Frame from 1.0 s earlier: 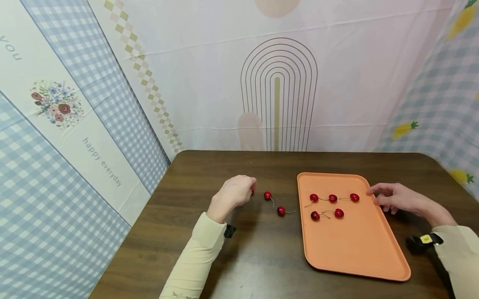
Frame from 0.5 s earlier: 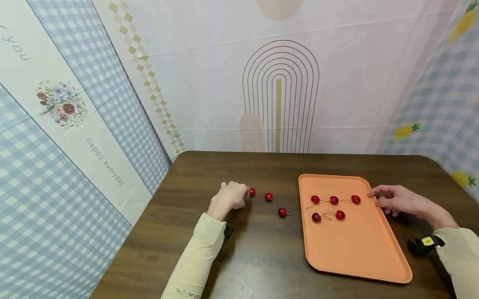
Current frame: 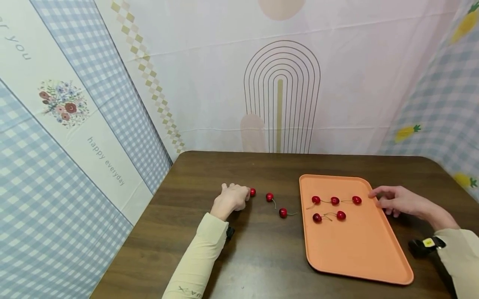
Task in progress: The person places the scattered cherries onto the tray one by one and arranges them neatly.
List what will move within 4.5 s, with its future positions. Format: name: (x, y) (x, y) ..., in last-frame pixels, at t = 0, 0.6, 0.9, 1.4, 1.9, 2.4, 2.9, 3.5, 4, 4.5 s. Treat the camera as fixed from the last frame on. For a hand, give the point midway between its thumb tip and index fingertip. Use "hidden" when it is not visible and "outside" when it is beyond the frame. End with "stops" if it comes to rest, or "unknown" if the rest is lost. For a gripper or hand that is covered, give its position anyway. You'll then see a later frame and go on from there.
red cherry: hidden hidden (260, 205) (298, 199) (336, 205) hidden hidden hidden (366, 221) (366, 221)
left hand: (245, 202) (251, 199) (268, 196) (302, 191) (344, 197) (375, 215) (383, 233) (379, 230) (351, 196) (322, 184)

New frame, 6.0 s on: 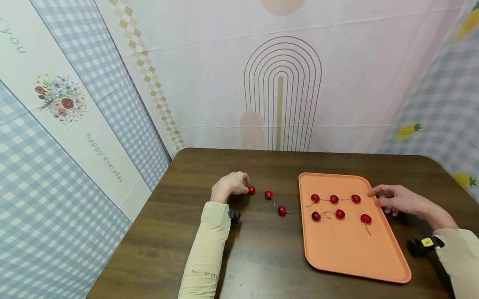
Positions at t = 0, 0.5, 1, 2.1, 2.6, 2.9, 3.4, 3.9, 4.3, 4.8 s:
red cherry: (251, 190) (252, 191) (265, 184) (336, 198) (360, 215) (365, 226) (368, 234) stops
left hand: (250, 188) (247, 193) (260, 188) (327, 199) (346, 213) (357, 224) (366, 232) unknown

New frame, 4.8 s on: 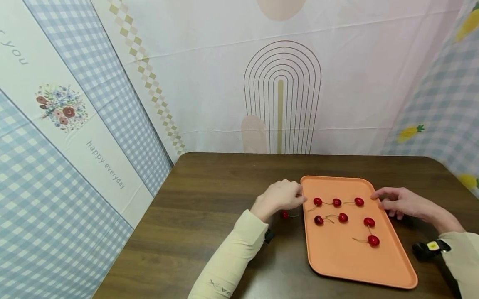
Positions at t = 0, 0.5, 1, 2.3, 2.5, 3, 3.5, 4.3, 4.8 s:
red cherry: hidden hidden hidden (301, 192) (309, 196) (331, 207) (343, 218) (349, 241) (344, 238)
left hand: (302, 201) (282, 208) (274, 211) (286, 202) (293, 203) (314, 210) (326, 221) (333, 239) (331, 240)

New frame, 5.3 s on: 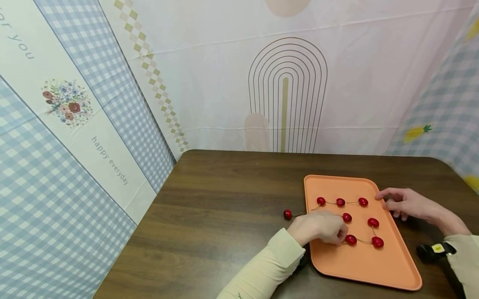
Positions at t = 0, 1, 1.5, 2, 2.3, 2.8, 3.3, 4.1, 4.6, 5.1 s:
dark red cherry: (287, 214) (287, 214) (287, 214) (288, 218) (293, 218) (301, 218) (310, 218) (323, 234) (323, 236) hidden
left hand: (339, 242) (312, 205) (300, 210) (300, 213) (301, 214) (304, 212) (320, 214) (324, 224) (324, 225) unknown

